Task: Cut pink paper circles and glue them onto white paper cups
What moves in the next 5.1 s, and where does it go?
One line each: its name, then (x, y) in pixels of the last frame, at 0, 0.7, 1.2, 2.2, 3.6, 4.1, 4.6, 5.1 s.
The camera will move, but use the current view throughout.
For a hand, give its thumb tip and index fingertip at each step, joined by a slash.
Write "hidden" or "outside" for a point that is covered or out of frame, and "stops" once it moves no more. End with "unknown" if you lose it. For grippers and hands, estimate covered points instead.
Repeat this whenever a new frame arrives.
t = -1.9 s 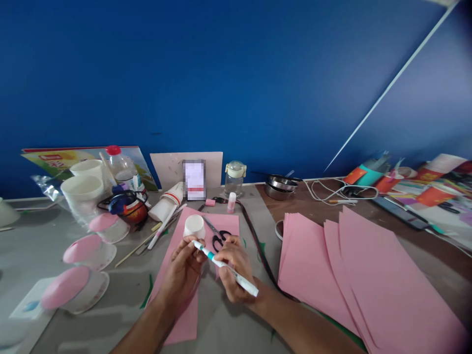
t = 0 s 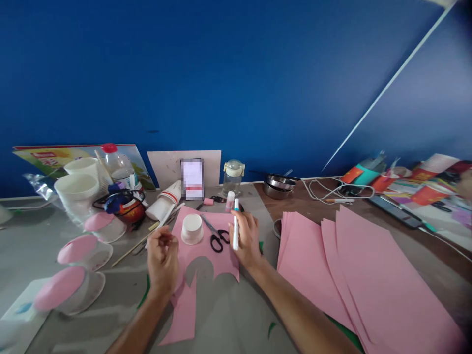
white paper cup: (192, 229) (194, 229) (199, 241) (205, 249) (193, 237) (190, 234) (194, 237) (198, 236)
yellow marker with white barrel and green band: (146, 237) (146, 237) (146, 237) (146, 237) (188, 187) (213, 213) (220, 215) (218, 220)
white marker cap: (237, 204) (241, 217) hidden hidden (236, 213) stops
yellow marker cap: (153, 226) (153, 226) (153, 226) (153, 226) (170, 186) (204, 197) (215, 201) (211, 206)
left hand: (179, 238)/(170, 229) (199, 240)/(187, 224) (205, 250)/(199, 232) (212, 260)/(211, 242) (200, 243)/(196, 232) (198, 237)/(188, 229) (201, 243)/(192, 225) (188, 239)/(183, 223)
right hand: (233, 225)/(230, 214) (215, 243)/(209, 243) (220, 227)/(214, 226) (215, 207)/(208, 209) (205, 189)/(200, 189) (222, 224)/(217, 228) (227, 227)/(221, 228) (224, 232)/(219, 233)

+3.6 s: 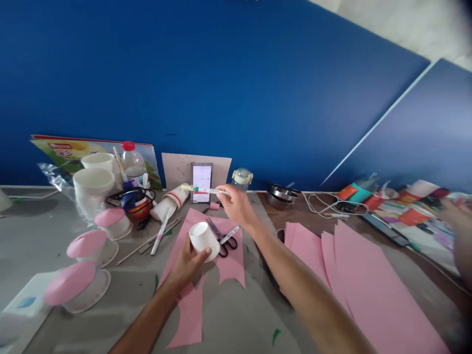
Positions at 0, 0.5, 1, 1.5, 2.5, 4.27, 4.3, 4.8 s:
yellow marker with white barrel and green band: (205, 191) (227, 217) (232, 220) (230, 225) (213, 282) (259, 242) (259, 242) (235, 242)
yellow marker cap: (187, 188) (219, 202) (228, 206) (225, 211) (201, 249) hidden hidden hidden
left hand: (211, 246)/(205, 235) (207, 240)/(196, 231) (209, 246)/(200, 227) (200, 241)/(194, 225) (206, 250)/(205, 248) (201, 251)/(200, 238) (203, 252)/(200, 237) (210, 251)/(202, 239)
right hand: (219, 193)/(213, 193) (236, 229)/(229, 233) (239, 232)/(232, 233) (238, 237)/(231, 237) (217, 270)/(206, 283) (263, 234)/(251, 218) (262, 235)/(250, 221) (232, 241)/(235, 226)

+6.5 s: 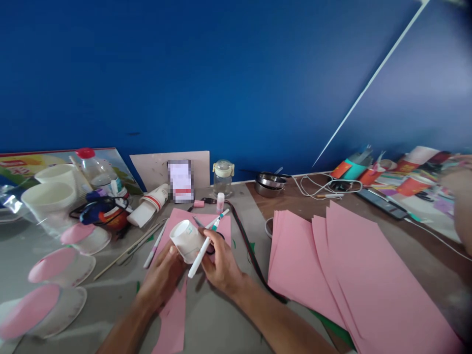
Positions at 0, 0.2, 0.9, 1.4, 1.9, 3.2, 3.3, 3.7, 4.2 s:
yellow marker with white barrel and green band: (200, 256) (199, 257) (204, 250) (202, 255) (207, 250) (200, 299) (199, 298) stops
yellow marker cap: hidden hidden (179, 250) hidden hidden (168, 258) (169, 258) (174, 262) (174, 264)
left hand: (178, 245)/(189, 231) (187, 251)/(190, 231) (189, 256)/(191, 239) (194, 257)/(187, 236) (181, 258)/(185, 238) (167, 248)/(173, 253) (168, 247)/(174, 253) (171, 252)/(179, 257) (172, 252)/(178, 258)
right hand: (199, 255)/(202, 232) (200, 254)/(202, 232) (204, 249)/(206, 229) (202, 251)/(205, 231) (204, 248)/(207, 229) (184, 310)/(171, 289) (184, 310)/(171, 290) (183, 302)/(172, 287) (186, 292)/(174, 292)

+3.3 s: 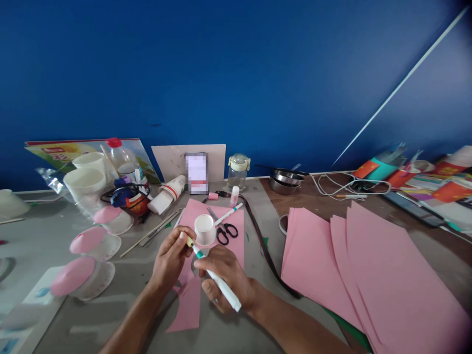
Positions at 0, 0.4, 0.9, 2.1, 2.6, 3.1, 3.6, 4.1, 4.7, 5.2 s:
yellow marker with white barrel and green band: (218, 279) (216, 276) (216, 276) (229, 245) (234, 237) (238, 220) stops
pink marker with white barrel: (177, 221) (177, 221) (177, 221) (177, 221) (176, 225) (182, 206) (227, 236) (296, 205) (239, 229) (225, 237)
yellow marker cap: (190, 241) (193, 245) (194, 246) (223, 212) (237, 215) stops
left hand: (188, 231)/(193, 238) (190, 236)/(197, 242) (191, 236)/(195, 243) (173, 226)/(174, 221) (173, 235)/(170, 237) (175, 224)/(175, 223) (218, 251)/(221, 261) (224, 274)/(231, 289) (190, 238)/(190, 227) (202, 241)/(196, 224)
right hand: (205, 288)/(192, 269) (203, 281)/(193, 266) (205, 273)/(195, 272) (223, 240)/(215, 230) (240, 233)/(231, 222) (232, 222)/(225, 220) (219, 247)/(212, 251) (293, 204)/(280, 207) (227, 226)/(226, 215) (217, 240)/(213, 222)

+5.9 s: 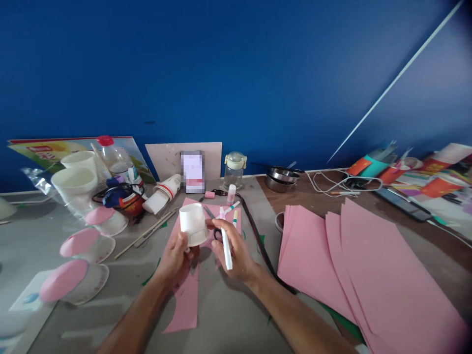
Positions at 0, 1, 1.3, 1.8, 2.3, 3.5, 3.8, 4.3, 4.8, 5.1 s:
pink marker with white barrel: (226, 246) (236, 242) (230, 248) (229, 249) (229, 248) (228, 248) (228, 248) (225, 252) (230, 248) (230, 247)
right hand: (215, 244)/(213, 222) (231, 244)/(218, 226) (221, 247)/(211, 234) (219, 247)/(207, 237) (219, 244)/(207, 236) (217, 244)/(207, 236) (216, 244)/(206, 237) (215, 248)/(205, 242) (220, 242)/(209, 239) (220, 242)/(209, 238)

